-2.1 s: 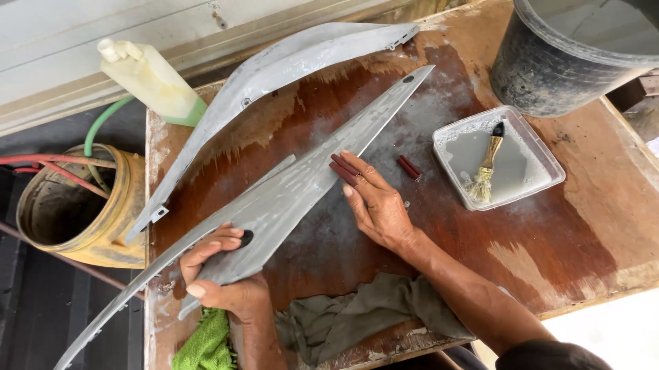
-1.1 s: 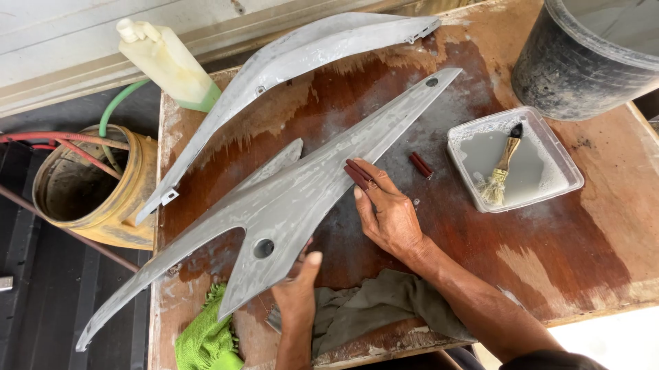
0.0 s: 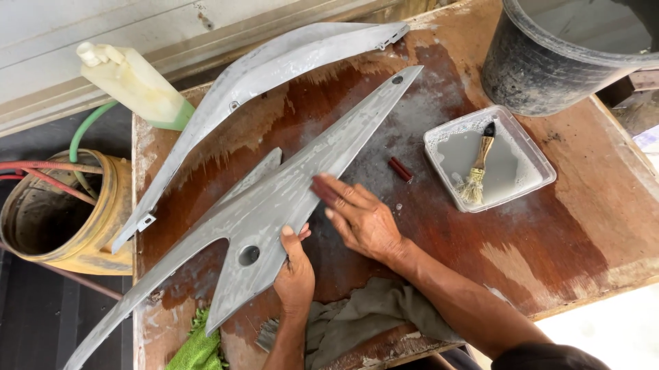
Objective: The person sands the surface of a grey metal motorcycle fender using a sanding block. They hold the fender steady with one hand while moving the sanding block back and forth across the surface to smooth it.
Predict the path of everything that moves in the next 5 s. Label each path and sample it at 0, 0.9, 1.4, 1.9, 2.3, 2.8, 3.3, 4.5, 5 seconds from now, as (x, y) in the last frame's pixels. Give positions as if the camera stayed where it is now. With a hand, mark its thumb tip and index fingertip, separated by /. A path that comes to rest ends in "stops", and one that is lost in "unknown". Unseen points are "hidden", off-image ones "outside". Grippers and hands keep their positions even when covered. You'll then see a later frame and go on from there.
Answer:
dark red sanding block: (325, 191) (334, 180) (325, 194) (349, 166) (351, 167) (354, 164) hidden hidden (366, 154)
left hand: (292, 233)/(296, 223) (293, 238)/(300, 233) (291, 242)/(294, 232) (305, 238)/(317, 235) (346, 260)/(361, 258) (390, 238)/(388, 227) (450, 174)/(445, 150) (442, 156)/(436, 148) (301, 230)/(284, 206)
right hand: (330, 209)/(317, 185) (338, 195)/(329, 175) (330, 210)/(318, 189) (348, 185)/(343, 168) (351, 184)/(344, 167) (353, 181)/(352, 179) (450, 161)/(453, 151) (454, 147)/(464, 150) (365, 176)/(362, 163)

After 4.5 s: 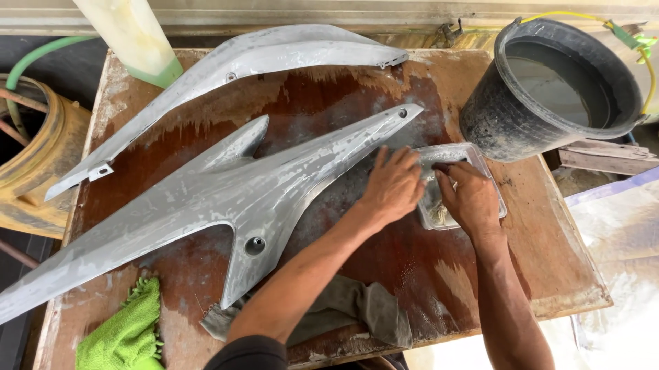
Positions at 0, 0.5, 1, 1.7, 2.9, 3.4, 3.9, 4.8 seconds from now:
grey fender panel with pointed fins: (257, 188) (270, 183) (265, 186) (267, 188) (267, 190) (266, 191) stops
dark red sanding block: hidden (364, 162) (350, 162) (339, 176) (341, 175) (351, 167) (382, 149) (382, 148)
left hand: (422, 180)/(417, 173) (283, 223)/(271, 195) (302, 201)/(276, 161) (310, 207)/(294, 144) (315, 205)/(292, 144) (316, 207)/(292, 145) (308, 217)/(300, 153) (329, 201)/(311, 147)
right hand: (436, 175)/(443, 179) (359, 182)/(359, 169) (342, 185)/(345, 157) (338, 199)/(333, 170) (347, 194)/(337, 167) (355, 184)/(346, 157) (378, 171)/(380, 141) (377, 166)/(376, 144)

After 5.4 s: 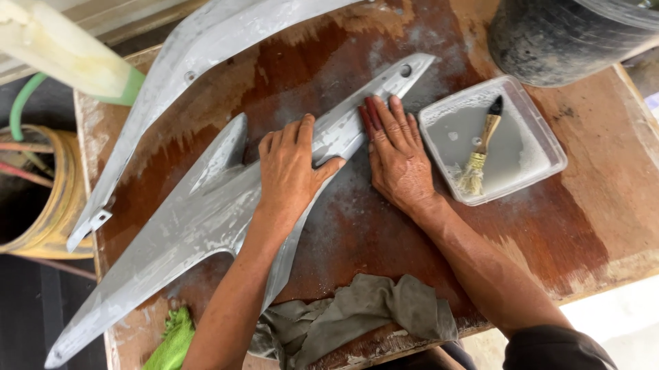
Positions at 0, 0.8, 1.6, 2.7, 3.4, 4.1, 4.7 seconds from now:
grey fender panel with pointed fins: (263, 193) (216, 209) (207, 209) (244, 189) (244, 192) (245, 192) (254, 186)
dark red sanding block: (369, 117) (348, 120) (328, 130) (269, 206) (247, 205) (254, 198) (282, 160)
left hand: (342, 164)/(310, 120) (199, 213)/(183, 197) (220, 266)/(202, 264) (206, 188)/(187, 172) (209, 188)/(193, 174) (210, 195)/(198, 177) (209, 193)/(200, 176)
right hand: (372, 141)/(362, 111) (345, 150)/(339, 107) (330, 161)/(314, 119) (282, 245)/(260, 202) (257, 237)/(239, 202) (262, 231)/(247, 193) (282, 186)/(278, 149)

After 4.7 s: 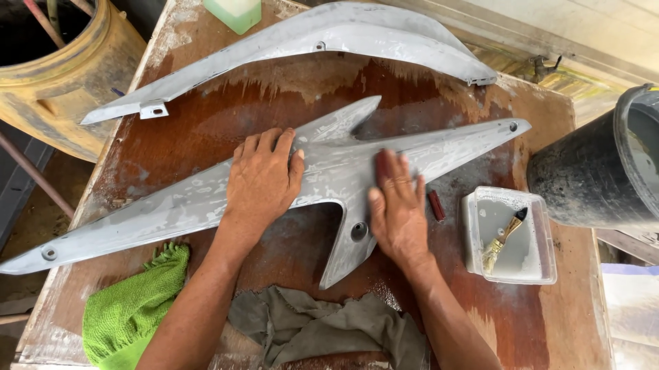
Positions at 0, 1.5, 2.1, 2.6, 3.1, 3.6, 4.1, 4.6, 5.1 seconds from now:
dark red sanding block: (382, 169) (392, 193) (367, 201) (365, 200) (360, 200) (358, 206) (360, 216) (360, 223) (371, 223)
right hand: (372, 188)/(378, 158) (394, 201)/(400, 218) (361, 224)/(359, 189) (356, 229)/(355, 186) (349, 230)/(347, 187) (352, 233)/(348, 193) (351, 249)/(349, 201) (352, 257)/(353, 210) (360, 259)/(363, 210)

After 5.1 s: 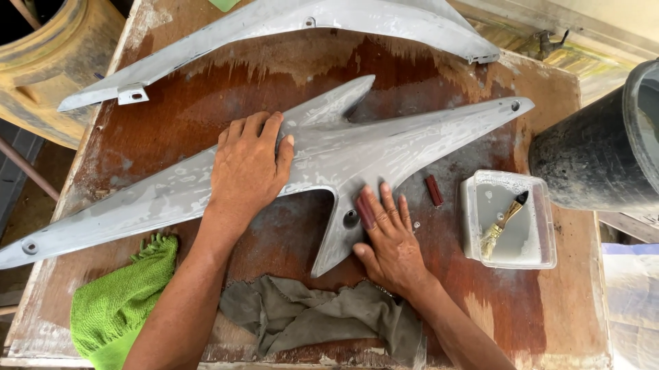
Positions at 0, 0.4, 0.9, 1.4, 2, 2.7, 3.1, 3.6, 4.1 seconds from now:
dark red sanding block: (364, 212) (357, 214) (369, 184) (349, 192) (355, 179) (353, 178) (344, 190) (358, 178) (344, 197)
right hand: (353, 249)/(356, 198) (344, 251)/(349, 202) (355, 218)/(363, 170) (341, 227)/(342, 180) (342, 215)/(345, 165) (341, 212)/(342, 165) (334, 228)/(333, 179) (349, 210)/(350, 166) (335, 233)/(334, 186)

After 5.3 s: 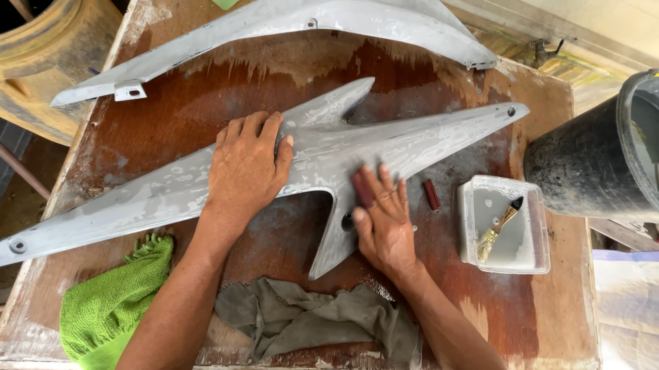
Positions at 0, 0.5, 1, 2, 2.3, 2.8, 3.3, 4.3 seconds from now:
dark red sanding block: (362, 188) (359, 187) (358, 176) (361, 168) (359, 163) (329, 171) (334, 166) (334, 166)
right hand: (354, 209)/(352, 174) (354, 206)/(348, 174) (349, 202)/(350, 164) (350, 192)/(355, 155) (348, 186)/(353, 148) (312, 199)/(320, 158) (316, 194)/(326, 151) (311, 194)/(326, 153)

